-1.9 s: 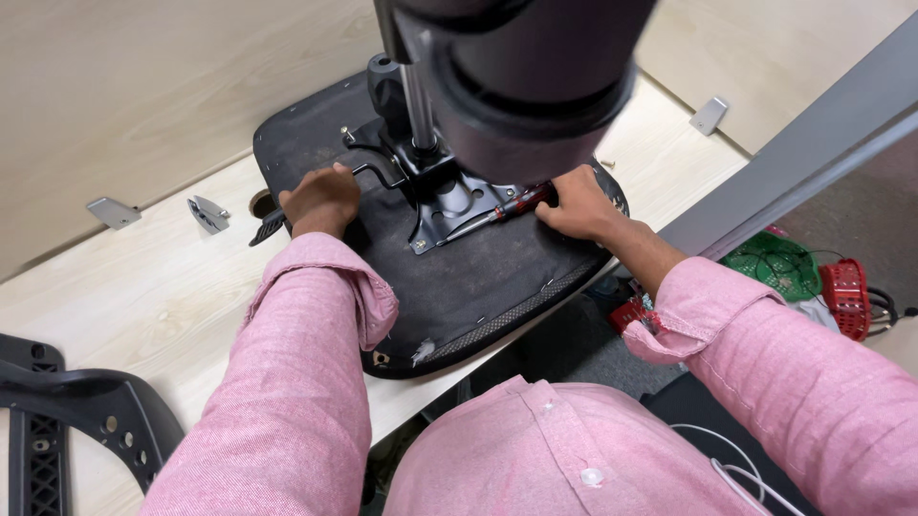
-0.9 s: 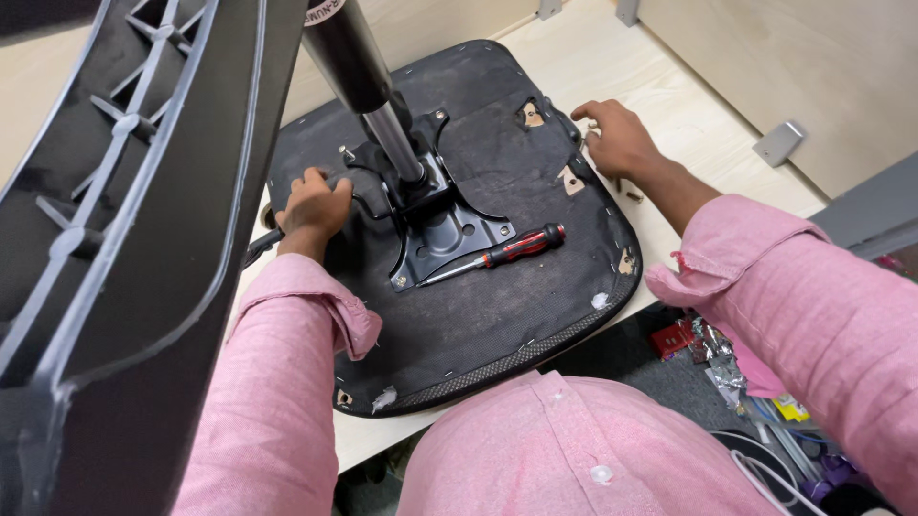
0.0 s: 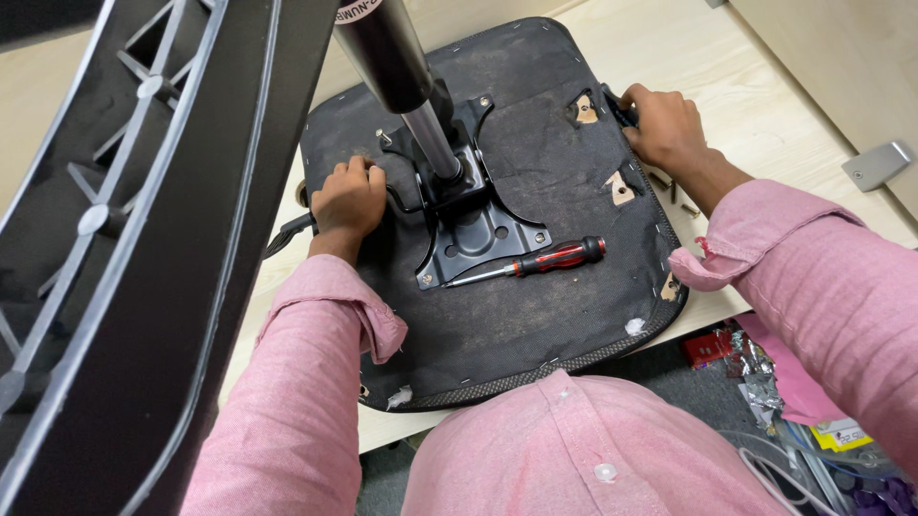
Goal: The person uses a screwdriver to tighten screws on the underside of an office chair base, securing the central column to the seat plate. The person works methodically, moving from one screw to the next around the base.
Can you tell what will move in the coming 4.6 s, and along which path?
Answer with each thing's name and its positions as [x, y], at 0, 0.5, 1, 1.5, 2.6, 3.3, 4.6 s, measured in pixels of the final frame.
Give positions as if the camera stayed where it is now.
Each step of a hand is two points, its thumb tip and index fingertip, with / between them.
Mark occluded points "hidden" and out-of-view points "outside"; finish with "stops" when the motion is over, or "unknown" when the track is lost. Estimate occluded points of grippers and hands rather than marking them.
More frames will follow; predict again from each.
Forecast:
black-handled screwdriver: [614, 105] [629, 91] [594, 200] [391, 296] [163, 155] [156, 139] [153, 131]
left hand: [375, 169]/[366, 167] [377, 171]/[367, 170] [383, 185]/[374, 176] [377, 181]/[353, 170] [378, 189]/[380, 158] stops
right hand: [627, 131]/[627, 108] [645, 113]/[659, 106] [575, 226]/[567, 182] [458, 326]/[456, 264] [315, 92]/[310, 24] [308, 96]/[267, 38] [297, 86]/[252, 23]

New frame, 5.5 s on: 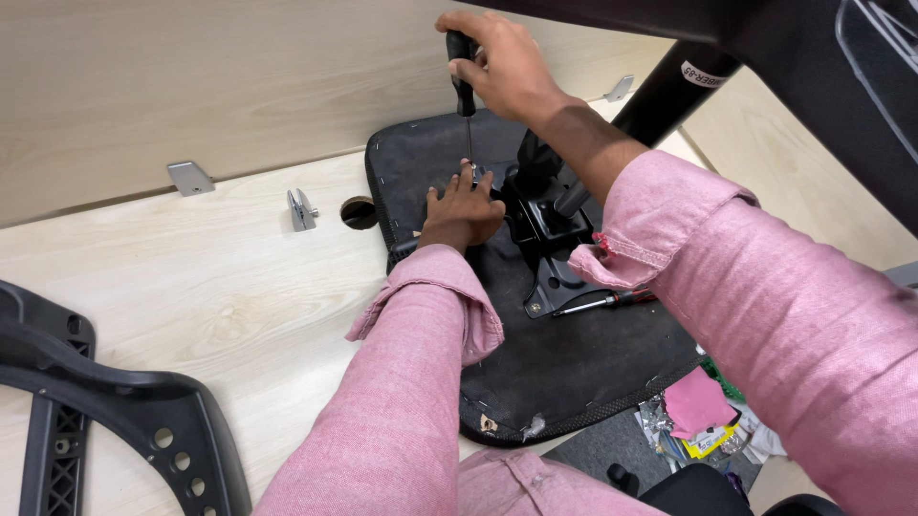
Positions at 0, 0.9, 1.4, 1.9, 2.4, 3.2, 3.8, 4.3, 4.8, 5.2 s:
black-handled screwdriver: [465, 92] [471, 99] [466, 96] [463, 98] [463, 102] [466, 106] [475, 100] [471, 108] stops
left hand: [495, 203]/[487, 171] [494, 206]/[488, 173] [495, 206]/[487, 172] [493, 204]/[486, 169] [493, 203]/[484, 170] [496, 203]/[490, 189] [495, 201]/[490, 193] stops
right hand: [454, 67]/[444, 24] [465, 70]/[448, 21] [462, 67]/[443, 15] [447, 77]/[439, 33] [447, 85]/[436, 43] [451, 79]/[438, 52] [454, 74]/[463, 50] [461, 85]/[450, 62] stops

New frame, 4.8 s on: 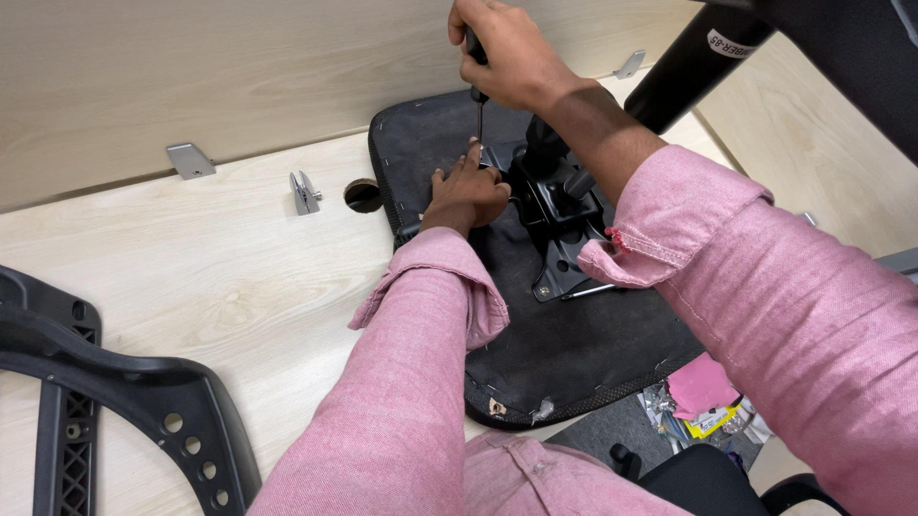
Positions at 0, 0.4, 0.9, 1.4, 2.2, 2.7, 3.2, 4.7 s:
black-handled screwdriver: [478, 86] [474, 81] [470, 83] [479, 77] [478, 77] [467, 74] [509, 86] [574, 184]
left hand: [499, 187]/[497, 179] [500, 187]/[497, 177] [500, 185]/[497, 178] [499, 185]/[500, 181] [495, 183]/[490, 180] [493, 183]/[488, 179] [496, 173]/[475, 148] [482, 165]/[471, 153]
right hand: [469, 54]/[462, 34] [463, 51]/[459, 32] [448, 65]/[457, 34] [457, 47]/[479, 24] [484, 55]/[479, 16] [461, 59]/[482, 48] [504, 74]/[532, 36] [540, 226]/[563, 205]

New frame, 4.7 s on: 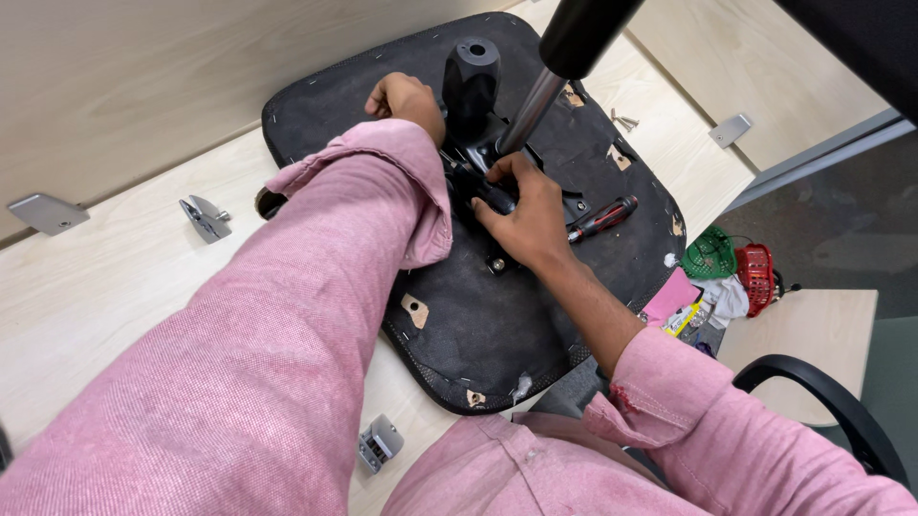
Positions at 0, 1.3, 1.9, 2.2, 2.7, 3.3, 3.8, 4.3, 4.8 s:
black-handled screwdriver: [478, 186] [469, 193] [485, 219] [520, 232] [451, 279] stops
red and black screwdriver: [591, 224] [591, 224] [591, 224] [591, 224] [591, 224] [595, 246] [518, 198] [419, 83] [407, 88]
left hand: [406, 138]/[391, 127] [395, 125]/[391, 121] [410, 153]/[378, 128] [398, 156]/[381, 134] [412, 161]/[402, 126] [416, 167]/[396, 122] [419, 175]/[389, 124] [405, 187]/[389, 128] [408, 185]/[388, 127]
right hand: [476, 202]/[497, 174] [480, 233]/[487, 204] [498, 257]/[503, 219] [539, 265]/[541, 236] [527, 233]/[539, 222] [595, 203]/[628, 182] [513, 173]/[513, 130] [440, 39]/[437, 17] [417, 49]/[417, 19]

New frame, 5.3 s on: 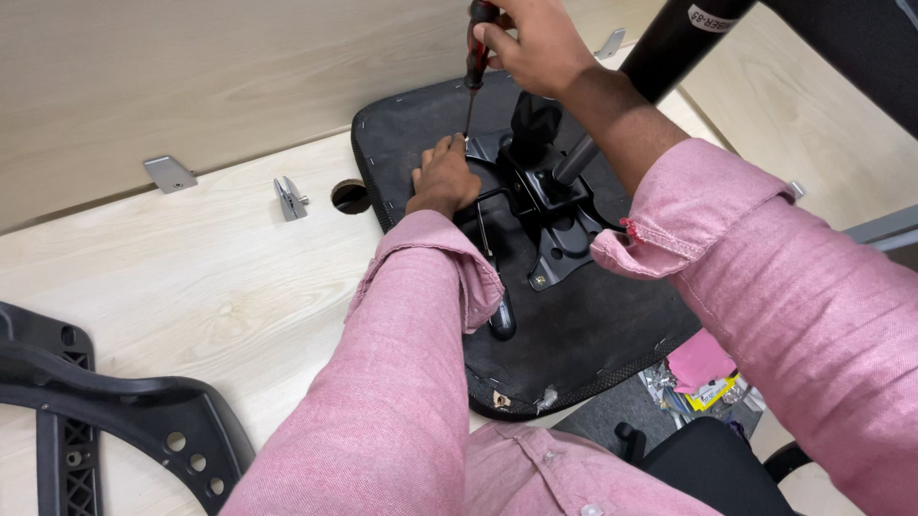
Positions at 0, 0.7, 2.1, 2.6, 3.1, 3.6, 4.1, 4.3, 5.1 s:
red and black screwdriver: [475, 69] [474, 73] [475, 80] [475, 79] [473, 77] [475, 73] [464, 79] [457, 82] [466, 79]
left hand: [462, 186]/[456, 135] [462, 186]/[460, 135] [483, 99]/[469, 78] [481, 99]/[464, 58] [483, 71]/[461, 45] [488, 92]/[439, 10] [459, 173]/[428, 123] [455, 180]/[435, 120] [461, 188]/[443, 122]
right hand: [479, 29]/[477, 18] [466, 31]/[477, 14] [458, 72]/[470, 38] [460, 53]/[476, 23] [458, 38]/[457, 9] [467, 38]/outside [449, 54]/[443, 3] [438, 46]/outside [443, 53]/[445, 11]

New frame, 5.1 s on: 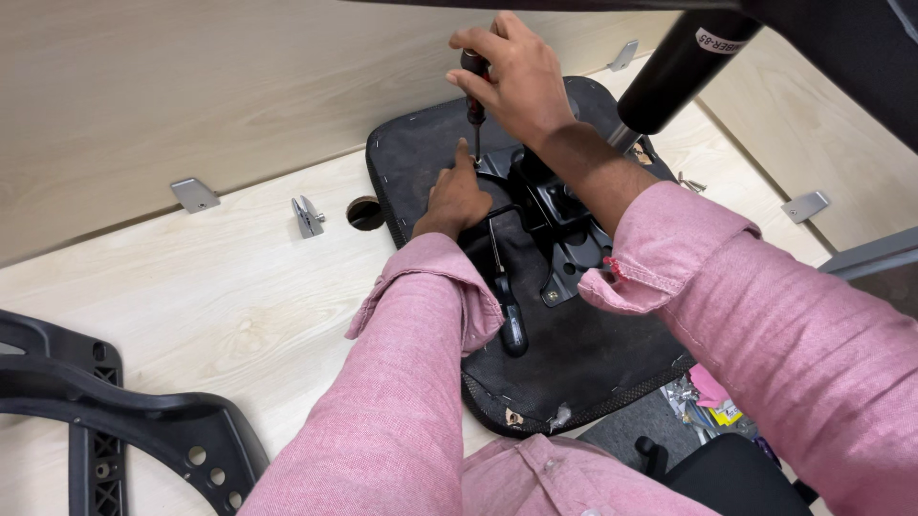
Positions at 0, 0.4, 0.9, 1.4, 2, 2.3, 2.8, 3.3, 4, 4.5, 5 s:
red and black screwdriver: [475, 105] [476, 104] [476, 107] [479, 103] [477, 102] [484, 110] [480, 106] [477, 113] [483, 109] [495, 108] [496, 108]
right hand: [454, 77]/[457, 38] [459, 76]/[464, 40] [459, 66]/[460, 44] [476, 55]/[474, 33] [472, 59]/[472, 45] [469, 71]/[479, 65] [467, 61]/[473, 45] [472, 72]/[469, 58] [473, 63]/[477, 56] [489, 62]/[500, 52] [491, 71]/[495, 46]

